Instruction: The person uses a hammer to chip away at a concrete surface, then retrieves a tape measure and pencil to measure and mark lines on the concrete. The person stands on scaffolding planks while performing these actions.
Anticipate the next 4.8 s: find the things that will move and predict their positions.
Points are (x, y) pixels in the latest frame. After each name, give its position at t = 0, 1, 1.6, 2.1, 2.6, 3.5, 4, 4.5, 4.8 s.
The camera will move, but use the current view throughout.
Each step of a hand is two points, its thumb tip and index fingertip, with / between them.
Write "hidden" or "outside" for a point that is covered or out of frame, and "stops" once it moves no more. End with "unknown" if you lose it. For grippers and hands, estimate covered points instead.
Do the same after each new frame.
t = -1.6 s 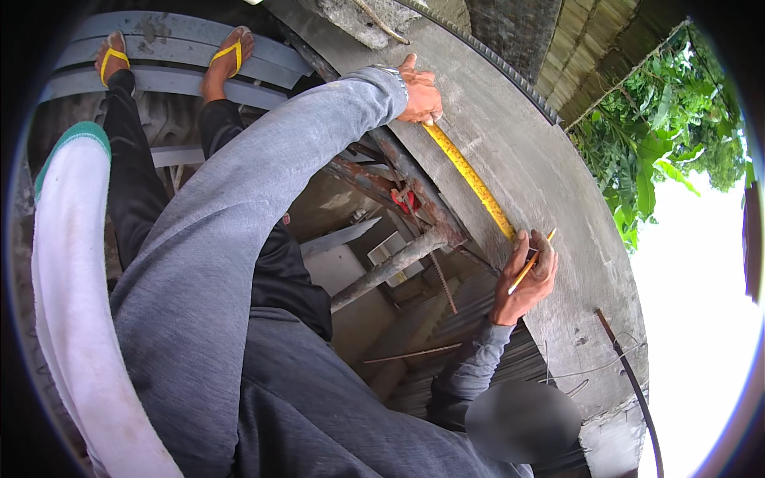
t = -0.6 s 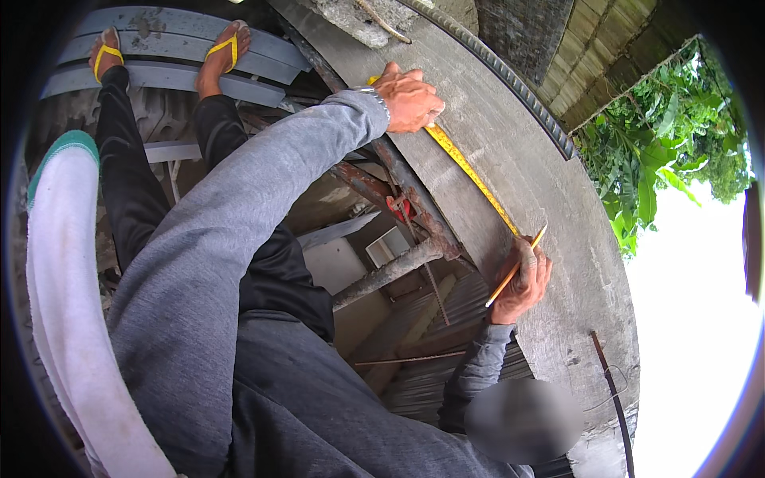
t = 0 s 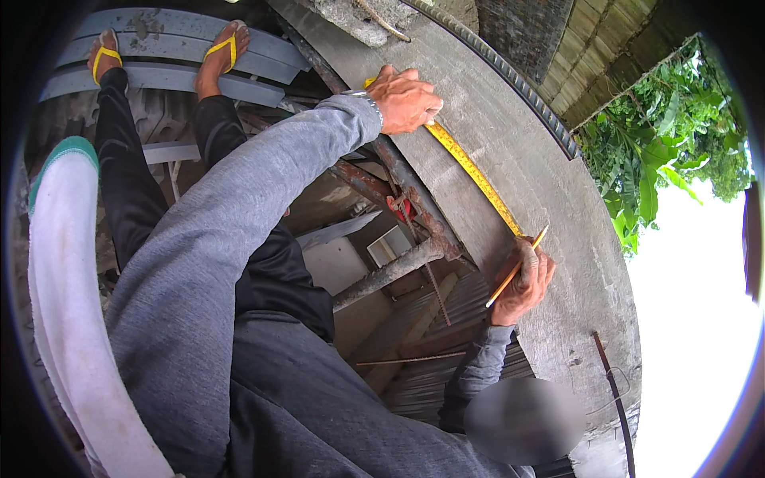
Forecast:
yellow tape measure: (453, 147) (438, 153) (447, 163) (446, 167) (384, 196) (457, 156) stops
orange pencil: (516, 268) (504, 275) (506, 278) (502, 283) (466, 300) (512, 280) stops
left hand: (429, 118)/(426, 109) (415, 126)/(410, 118) (413, 122)/(407, 116) (413, 124)/(408, 117) (338, 153)/(334, 145) (432, 123)/(424, 111) stops
right hand: (516, 250)/(520, 241) (501, 256)/(506, 249) (504, 253)/(513, 252) (499, 259)/(509, 258) (466, 279)/(473, 278) (512, 256)/(518, 254) stops

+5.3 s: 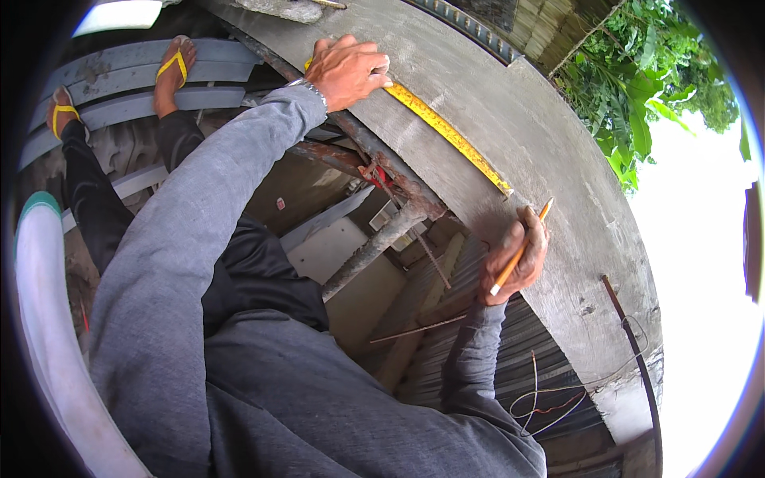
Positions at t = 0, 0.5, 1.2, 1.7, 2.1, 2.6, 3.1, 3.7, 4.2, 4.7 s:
yellow tape measure: (422, 110) (421, 110) (421, 109) (420, 107) (419, 107) (406, 131) (480, 214) (520, 220) (517, 207) (511, 201)
orange pencil: (521, 250) (517, 249) (515, 244) (513, 250) (513, 249) (519, 282) (532, 325) (559, 316) (560, 302) (560, 297)
left hand: (384, 80)/(374, 72) (384, 79)/(375, 70) (384, 80)/(375, 71) (384, 79)/(377, 69) (383, 81)/(378, 70) (366, 97)/(356, 90) (441, 168)/(431, 154) (489, 183)/(479, 168) (483, 172)/(473, 159) (481, 168)/(471, 156)
right hand: (515, 220)/(525, 209) (512, 221)/(516, 222) (512, 215)/(516, 215) (508, 219)/(513, 219) (509, 218)/(513, 219) (523, 253)/(524, 243) (543, 305)/(552, 296) (562, 295)/(580, 298) (567, 286)/(576, 282) (569, 282)/(575, 279)

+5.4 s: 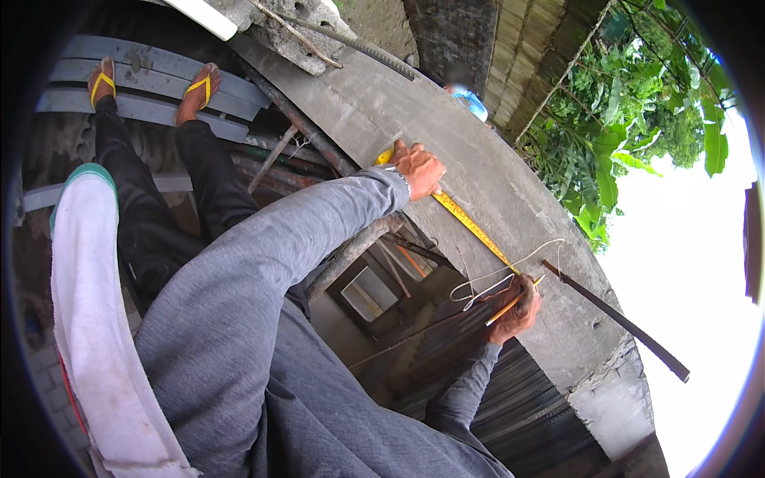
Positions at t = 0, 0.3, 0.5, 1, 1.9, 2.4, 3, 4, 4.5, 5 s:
yellow tape measure: (453, 208) (453, 206) (454, 208) (454, 209) (456, 208) (456, 210) (456, 206) (330, 199) (95, 118) (51, 115)
orange pencil: (514, 301) (514, 298) (514, 299) (517, 334) (512, 312) (515, 307) (510, 313) (395, 324) (254, 242) (288, 227)
left hand: (434, 189)/(430, 177) (434, 187)/(430, 176) (434, 188)/(429, 177) (432, 183)/(423, 173) (432, 182)/(423, 172) (432, 182)/(422, 173) (433, 181)/(423, 171) (290, 171)/(274, 157) (48, 152)/(40, 156) unknown
right hand: (516, 282)/(522, 279) (517, 280)/(522, 277) (516, 280)/(522, 278) (526, 310)/(533, 298) (515, 291)/(517, 294) (517, 286)/(522, 287) (516, 291)/(518, 292) (407, 303)/(403, 284) (260, 242)/(240, 245) (281, 220)/(282, 209)

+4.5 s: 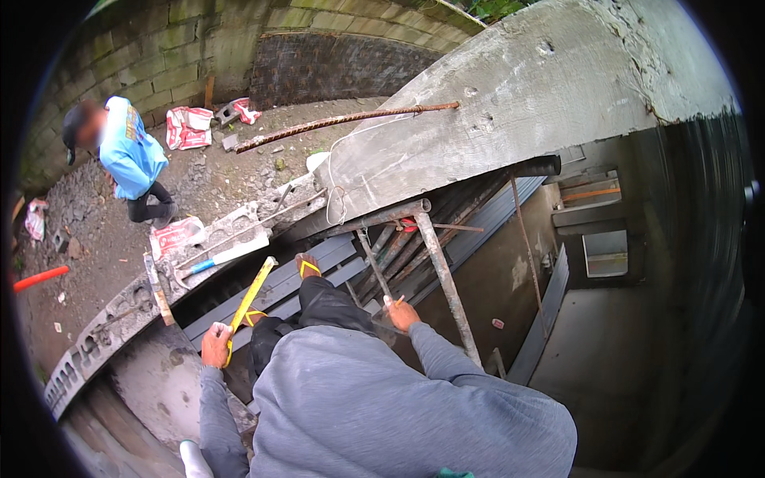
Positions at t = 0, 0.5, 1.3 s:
yellow tape measure: (244, 307) (224, 323) (234, 339)
orange pencil: (388, 301) (368, 273) (500, 134)
left hand: (230, 328)/(228, 334) (218, 348)/(218, 355) (233, 361)/(234, 372)
right hand: (387, 297)/(387, 311) (358, 274)/(357, 269) (479, 131)/(478, 124)

